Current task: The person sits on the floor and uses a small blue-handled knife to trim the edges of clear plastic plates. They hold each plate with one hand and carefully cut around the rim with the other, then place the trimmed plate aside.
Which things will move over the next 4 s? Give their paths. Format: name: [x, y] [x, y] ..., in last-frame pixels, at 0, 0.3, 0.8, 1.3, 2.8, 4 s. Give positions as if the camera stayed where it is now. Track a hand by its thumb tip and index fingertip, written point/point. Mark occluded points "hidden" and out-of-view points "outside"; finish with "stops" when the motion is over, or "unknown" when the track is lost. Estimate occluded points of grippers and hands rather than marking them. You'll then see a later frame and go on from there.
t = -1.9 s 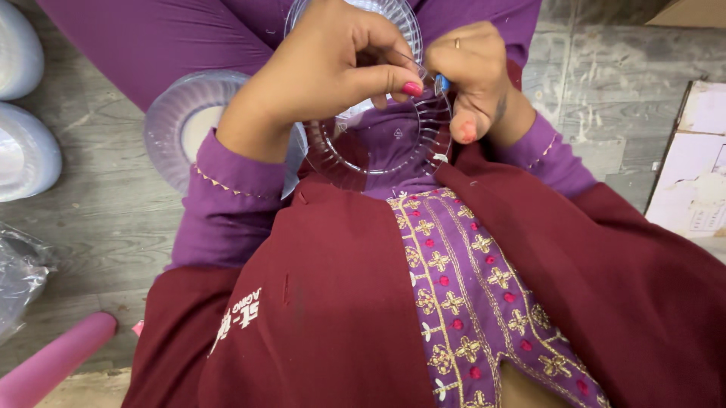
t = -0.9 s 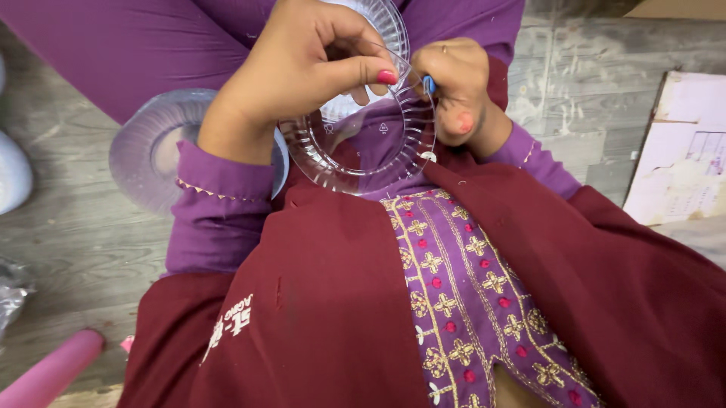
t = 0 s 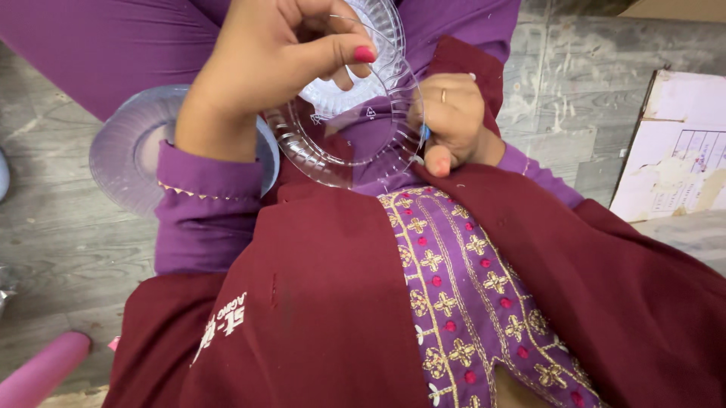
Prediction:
small blue-handled knife: [424, 133] [463, 72] outside [401, 13] outside outside
clear plastic plate: [344, 108] [358, 48] [283, 97] [229, 132] [186, 130] [186, 130]
clear plastic plate: hidden hidden [339, 32] [342, 35] [311, 36] [234, 36]
clear plastic plate: hidden hidden hidden hidden [317, 24] outside
left hand: [369, 46]/[365, 48] outside outside [183, 129]/[143, 121] [274, 135]/[243, 56] [149, 61]/[159, 35]
right hand: [442, 172]/[426, 118] [423, 68]/[438, 67] outside [363, 39]/outside outside outside

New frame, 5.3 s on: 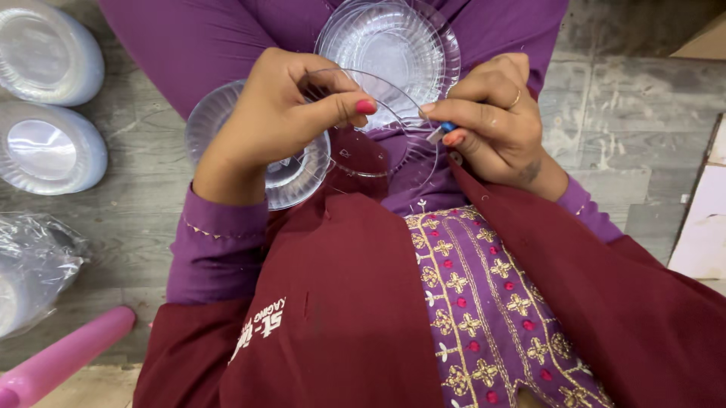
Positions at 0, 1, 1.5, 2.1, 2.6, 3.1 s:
small blue-handled knife: [446, 128] [455, 121] [463, 116] [476, 129] [478, 136] [478, 144]
clear plastic plate: [365, 134] [383, 134] [394, 147] [391, 144] [394, 151] [394, 157]
left hand: [365, 104]/[362, 104] [393, 109]/[383, 111] [424, 136]/[406, 121] [414, 131]/[399, 123] [413, 137]/[403, 127] [412, 145]/[405, 136]
right hand: [442, 143]/[431, 113] [452, 130]/[437, 110] [462, 120]/[448, 100] [475, 135]/[460, 114] [475, 146]/[460, 122] [475, 155]/[458, 129]

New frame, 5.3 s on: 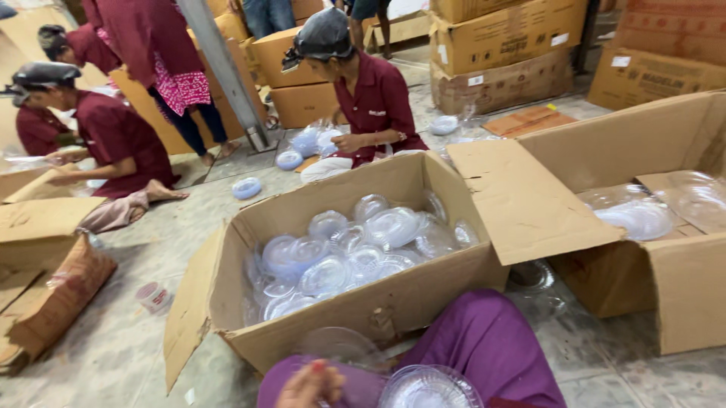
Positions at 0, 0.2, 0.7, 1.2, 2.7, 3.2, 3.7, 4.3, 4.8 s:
small blue-handled knife: hidden [487, 399] [500, 399] [504, 400] [499, 400] [497, 399] [486, 382] [459, 384] outside
clear plastic plate: [340, 365] [349, 389] outside outside outside outside outside outside outside
left hand: [329, 363]/[340, 364] [326, 376]/[329, 373] outside/[405, 401] outside/[410, 406] outside/[408, 405] outside/[412, 404] outside/[426, 384] outside/[422, 367] [368, 394]/outside

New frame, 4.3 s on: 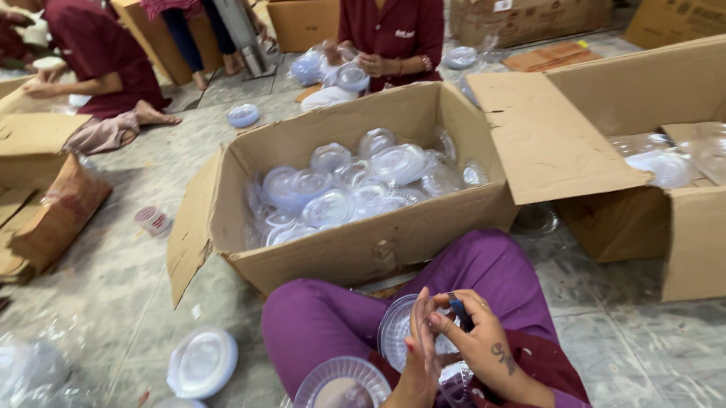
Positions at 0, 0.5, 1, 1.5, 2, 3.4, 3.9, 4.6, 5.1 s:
small blue-handled knife: [459, 311] [462, 339] [472, 361] [466, 350] [501, 359] [507, 377] [510, 387] outside [479, 362]
clear plastic plate: [424, 346] [409, 384] [451, 401] [461, 405] [458, 407] [459, 407] outside outside outside
left hand: [398, 339]/[423, 294] [371, 314]/[378, 340] [428, 322]/[408, 361] [448, 323]/[434, 361] [433, 316]/[421, 357] [434, 312]/[426, 353] [466, 333]/[439, 369] [415, 319]/[407, 359] [450, 328]/[433, 365]
right hand: [434, 318]/[438, 305] [461, 327]/[442, 323] [482, 360]/[464, 356] [471, 346]/[474, 352] [498, 355]/[493, 364] [504, 370]/[500, 371] [509, 376]/[506, 378] outside [481, 349]/[484, 362]

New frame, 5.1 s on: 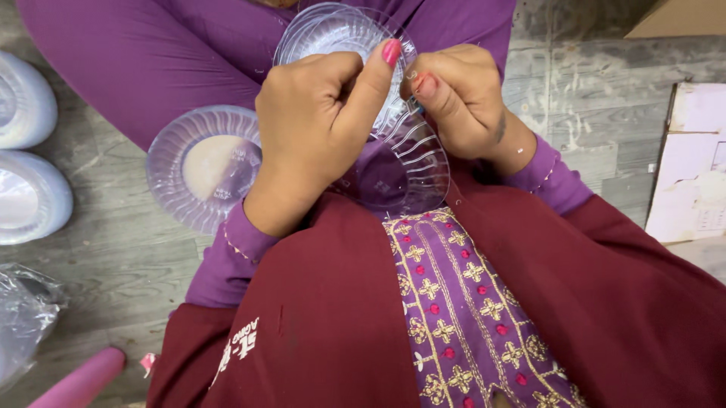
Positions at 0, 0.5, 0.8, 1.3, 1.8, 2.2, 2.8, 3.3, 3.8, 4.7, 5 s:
small blue-handled knife: [415, 100] [422, 100] [448, 146] [430, 115] [455, 131] [407, 91] [405, 86] [454, 67] [498, 13] outside outside
clear plastic plate: [378, 153] [382, 152] [379, 154] [354, 142] [282, 151] [231, 157] stops
clear plastic plate: [348, 68] [348, 68] [348, 68] [348, 68] [345, 63] [342, 56] [340, 59] [330, 93] outside [384, 5] outside
left hand: [389, 51]/[353, 102] [398, 52]/[361, 97] [385, 49]/[354, 93] [303, 26]/[293, 89] [163, 35]/[139, 25] [210, 155]/[147, 129] [233, 144]/[205, 109] [297, 115]/[277, 73] [349, 14]/outside [334, 19]/outside outside
right hand: [426, 83]/[419, 99] [433, 78]/[435, 88] [446, 120]/[451, 124] [445, 118]/[417, 108] [396, 104]/[396, 93] [399, 104]/[386, 73] [381, 106]/[383, 69] [380, 71]/[388, 50] [470, 19]/outside outside outside

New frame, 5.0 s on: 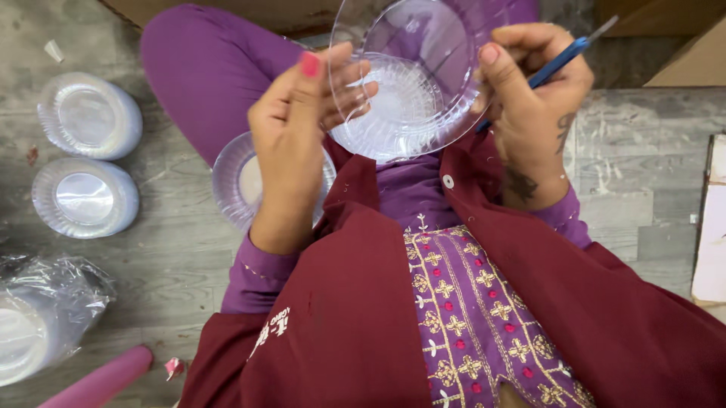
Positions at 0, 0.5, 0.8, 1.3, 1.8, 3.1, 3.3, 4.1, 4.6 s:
small blue-handled knife: [554, 66] [483, 66] [480, 65] [418, 120] [531, 80] [458, 102] [403, 145] [426, 71] [439, 28]
clear plastic plate: [414, 62] [322, 141] [279, 178] [268, 176] stops
clear plastic plate: hidden [384, 102] [391, 100] [355, 141] [378, 97] [356, 66] [349, 73] [390, 100] [389, 94]
left hand: [310, 67]/[340, 48] [263, 108]/[224, 99] [301, 179]/[220, 124] [317, 136]/[314, 108] [343, 85]/[335, 47] [328, 77]/[328, 43] [343, 78]/[343, 39] [358, 103]/[371, 69] [361, 110]/[372, 79]
right hand: [489, 49]/[500, 43] [457, 85]/[468, 61] [453, 78]/[462, 58] [375, 141]/[378, 109] [462, 69]/[475, 70] [459, 99]/[446, 75] [396, 147]/[401, 123] [464, 22]/[451, 29] [433, 55]/[425, 55]

